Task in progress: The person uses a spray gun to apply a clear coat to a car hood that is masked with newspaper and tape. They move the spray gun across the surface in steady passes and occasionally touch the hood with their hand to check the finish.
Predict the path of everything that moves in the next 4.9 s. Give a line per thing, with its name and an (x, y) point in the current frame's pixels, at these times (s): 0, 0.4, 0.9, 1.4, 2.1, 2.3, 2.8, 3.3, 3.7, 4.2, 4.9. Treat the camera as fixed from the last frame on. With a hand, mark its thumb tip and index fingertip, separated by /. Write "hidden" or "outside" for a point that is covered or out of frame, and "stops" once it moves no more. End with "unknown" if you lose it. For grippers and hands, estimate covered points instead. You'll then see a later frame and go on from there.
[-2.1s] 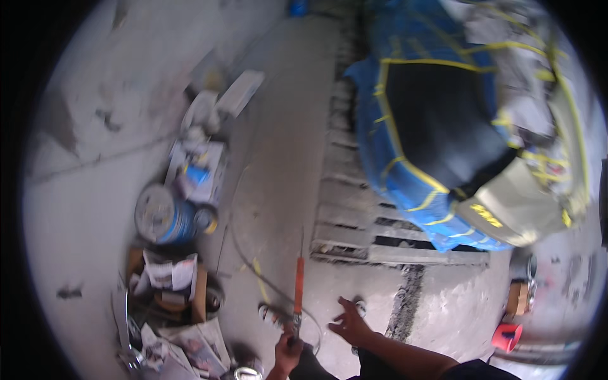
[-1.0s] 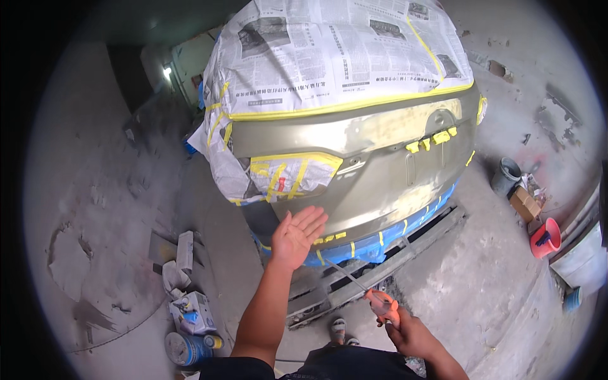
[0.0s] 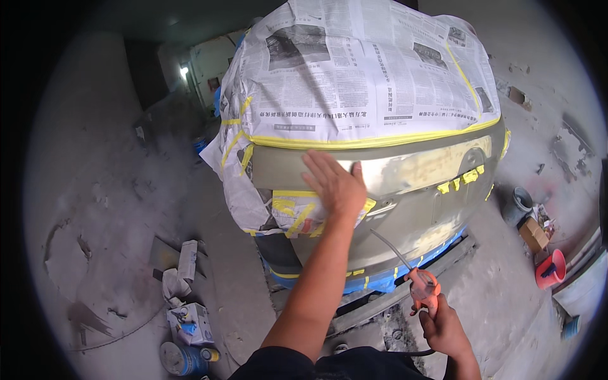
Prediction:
orange air blow gun with hose: (424, 289) (446, 283) (470, 290) (481, 284) (500, 245) (505, 230) (530, 209) (534, 190) (537, 180) (539, 170) (536, 166)
left hand: (356, 164)/(317, 153) (356, 157)/(314, 154) (356, 157)/(317, 153) (360, 200)/(359, 157) (400, 186)/(412, 150) (445, 168)/(453, 141) (485, 149)/(488, 135) (487, 144)/(489, 122) (502, 119)/(495, 102) (500, 127)/(497, 110) (494, 107)/(491, 97)
right hand: (425, 315)/(425, 303) (446, 310)/(446, 295) (471, 314)/(471, 303) (483, 305)/(484, 293) (502, 264)/(503, 253) (508, 247)/(508, 238) (535, 221)/(534, 216) (540, 201)/(538, 193) (542, 190)/(540, 184) (545, 179)/(542, 173) (543, 175)/(539, 170)

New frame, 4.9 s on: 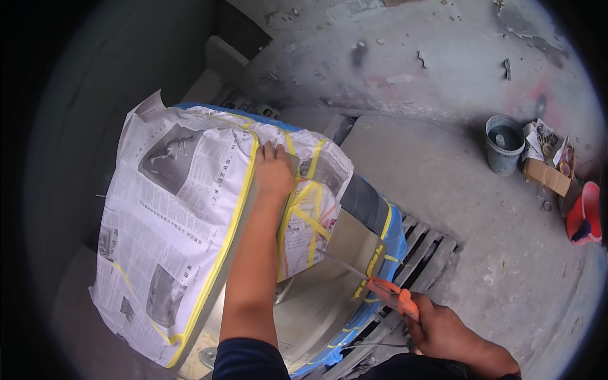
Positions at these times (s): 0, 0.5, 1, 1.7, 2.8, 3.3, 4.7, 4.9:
orange air blow gun with hose: (393, 297) (393, 299) (393, 311) (372, 343) (375, 362) (378, 364) (391, 339) (397, 335)
left hand: (289, 163)/(278, 147) (287, 182)/(279, 162) (293, 175)/(284, 153) (262, 304)/(239, 288) (296, 290)/(306, 270) (287, 299)/(294, 281) (345, 260)/(343, 232) (350, 234)/(346, 207)
right hand: (408, 323)/(409, 298) (409, 325)/(410, 299) (408, 334)/(410, 308) (392, 356)/(387, 337) (383, 378)/(386, 363) outside/(390, 364) (396, 358)/(401, 340) (402, 353)/(407, 334)

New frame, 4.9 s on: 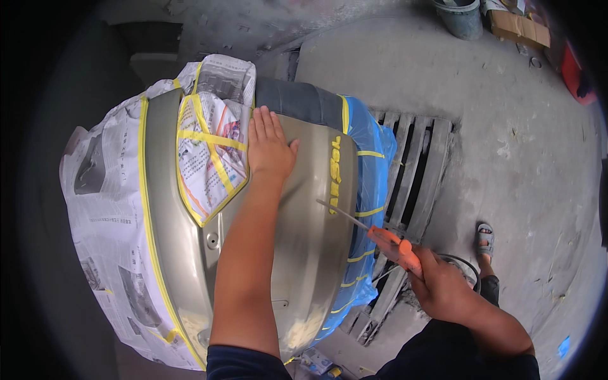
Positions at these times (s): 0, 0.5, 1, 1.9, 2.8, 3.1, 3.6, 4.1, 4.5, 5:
orange air blow gun with hose: (395, 250) (399, 250) (409, 242) (416, 253) (427, 243) (425, 257) (427, 241) (435, 230) (432, 232) (425, 250)
left hand: (295, 141)/(274, 113) (297, 138)/(279, 111) (331, 154)/(320, 127) (335, 264)/(335, 238) (356, 182)/(354, 155) (341, 266)/(347, 250) (326, 132)/(315, 124) (340, 139)/(321, 132) (324, 140)/(311, 121) (326, 215)/(318, 186)
right hand: (413, 276)/(410, 245) (417, 275)/(414, 242) (427, 266)/(425, 238) (438, 276)/(430, 251) (443, 263)/(441, 243) (447, 277)/(439, 255) (446, 263)/(439, 239) (455, 249)/(448, 230) (453, 247)/(445, 230) (444, 264)/(439, 249)

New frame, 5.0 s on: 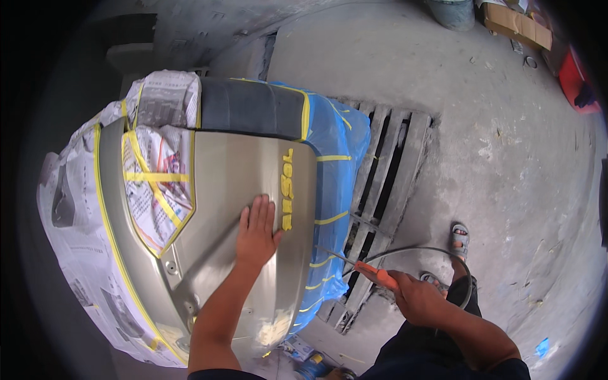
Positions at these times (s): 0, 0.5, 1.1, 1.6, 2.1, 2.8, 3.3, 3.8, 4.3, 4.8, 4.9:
orange air blow gun with hose: (377, 275) (373, 311) (393, 276) (372, 269) (367, 269) (357, 289) (352, 296) (340, 301) (349, 292) (361, 283) (362, 282)
left hand: (281, 231)/(271, 203) (291, 243)/(280, 228) (308, 248)/(299, 231) (298, 290)/(287, 287) (288, 286)/(270, 299) (278, 327)/(281, 331) (277, 316)/(276, 329) (267, 308)/(254, 322) (238, 305)/(226, 321) (204, 310)/(201, 325) (204, 298)/(197, 314)
right hand: (396, 292)/(393, 274) (385, 326)/(383, 309) (403, 292)/(400, 279) (385, 280)/(377, 270) (384, 278)/(373, 274) (367, 298)/(356, 286) (363, 304)/(353, 294) (352, 309)/(340, 299) (362, 302)/(347, 290) (372, 295)/(358, 279) (373, 292)/(358, 278)

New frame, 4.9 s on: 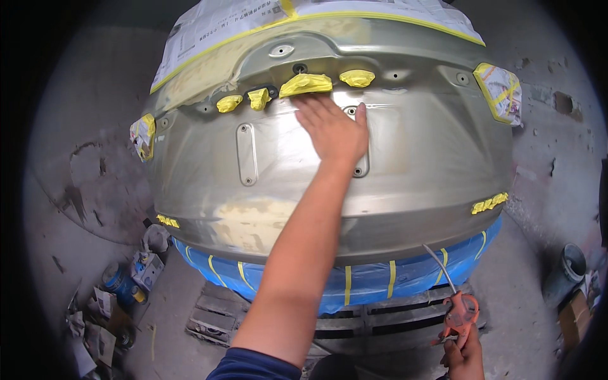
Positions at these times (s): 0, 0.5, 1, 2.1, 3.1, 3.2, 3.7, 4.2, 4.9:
orange air blow gun with hose: (460, 316) (471, 320) (477, 322) (396, 347) (251, 275) (235, 260) (199, 236) (167, 221) (166, 212)
left hand: (356, 108)/(313, 93) (363, 100)/(311, 90) (457, 210)/(465, 180) (261, 190)/(242, 158) (181, 166)/(164, 151) (184, 155)/(171, 141) (172, 167)/(165, 160) (157, 172)/(153, 168) (175, 172)/(164, 171)
right hand: (447, 340)/(459, 310) (459, 342)/(464, 324) (468, 347)/(471, 333) (395, 374)/(403, 352) (240, 304)/(251, 260) (224, 289)/(233, 246) (183, 252)/(204, 235) (156, 237)/(174, 213) (156, 223)/(176, 207)

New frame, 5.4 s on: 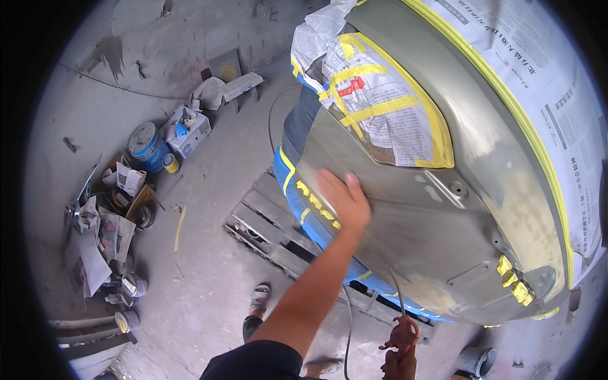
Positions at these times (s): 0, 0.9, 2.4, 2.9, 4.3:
orange air blow gun with hose: (403, 336) (394, 341) (412, 366) (409, 371) outside
left hand: (341, 169)/(316, 165) (287, 169)/(282, 167) (385, 227)/(355, 213) (381, 219)/(358, 200) (373, 298)/(367, 298)
right hand: (395, 350)/(403, 323) (387, 357)/(395, 326) outside/(412, 354) outside/(416, 361) outside

